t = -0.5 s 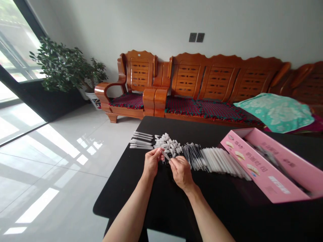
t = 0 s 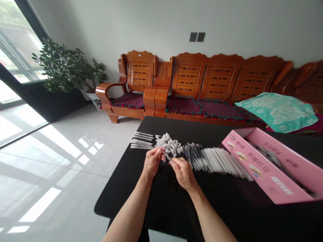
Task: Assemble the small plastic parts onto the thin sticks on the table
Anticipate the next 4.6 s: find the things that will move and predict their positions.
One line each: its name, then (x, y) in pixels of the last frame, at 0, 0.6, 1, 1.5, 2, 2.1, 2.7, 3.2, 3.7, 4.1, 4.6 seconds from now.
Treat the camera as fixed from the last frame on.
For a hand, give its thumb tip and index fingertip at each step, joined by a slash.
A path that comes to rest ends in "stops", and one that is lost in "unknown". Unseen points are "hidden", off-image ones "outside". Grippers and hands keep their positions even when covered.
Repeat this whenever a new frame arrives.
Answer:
translucent white pen barrel: (168, 157) (196, 151) hidden hidden hidden hidden hidden hidden hidden hidden hidden
translucent white pen barrel: (142, 147) (142, 147) (142, 147) (142, 147) (142, 148) (142, 148) (140, 154) (166, 155) (165, 151) stops
left hand: (162, 149)/(165, 150) (163, 149)/(164, 149) (163, 150)/(161, 151) (164, 151)/(164, 146) (147, 150)/(150, 146) (148, 151)/(151, 147) (148, 151)/(150, 151) (171, 156)/(174, 154) (165, 149)/(167, 151) stops
right hand: (171, 161)/(170, 168) (198, 154)/(197, 152) (224, 158)/(222, 158) (204, 155)/(202, 152) (202, 156)/(200, 153) (202, 156)/(200, 154) (199, 155)/(197, 153) (179, 159)/(176, 159) (177, 159)/(174, 158) (178, 159)/(174, 161) (177, 160)/(173, 161)

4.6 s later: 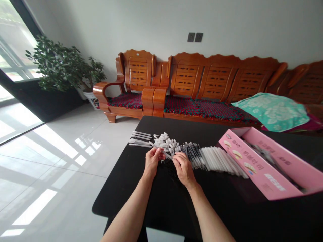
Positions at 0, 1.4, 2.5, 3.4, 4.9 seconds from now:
right hand: (175, 159)/(171, 160) (172, 159)/(171, 161) (173, 160)/(171, 160) (175, 159)/(172, 160) (172, 159)/(168, 166)

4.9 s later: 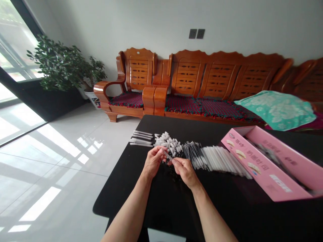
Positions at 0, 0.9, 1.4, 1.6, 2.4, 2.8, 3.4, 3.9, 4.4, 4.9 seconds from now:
translucent white pen barrel: (168, 156) (173, 157) (213, 151) hidden hidden hidden hidden hidden hidden hidden
translucent white pen with tip: hidden hidden hidden hidden hidden hidden hidden (141, 155) (144, 158) (168, 154)
bunch of grey-white pens: (142, 138) (142, 138) (142, 138) (142, 138) (142, 138) (142, 138) (141, 138) (137, 148) stops
left hand: (164, 149)/(167, 149) (153, 143)/(154, 145) (162, 148)/(164, 148) (162, 148)/(163, 148) (165, 151)/(165, 151) (162, 150)/(164, 147) (150, 137)/(150, 131) (149, 147)/(148, 142) (152, 157)/(155, 156) (171, 156)/(174, 157)
right hand: (173, 159)/(169, 166) (176, 159)/(174, 165) (214, 153)/(214, 151) (224, 156)/(223, 156) (201, 154)/(199, 151) (201, 154)/(198, 152) (199, 155)/(197, 153) (198, 155)/(196, 153) (197, 155)/(195, 153) (175, 159)/(171, 160)

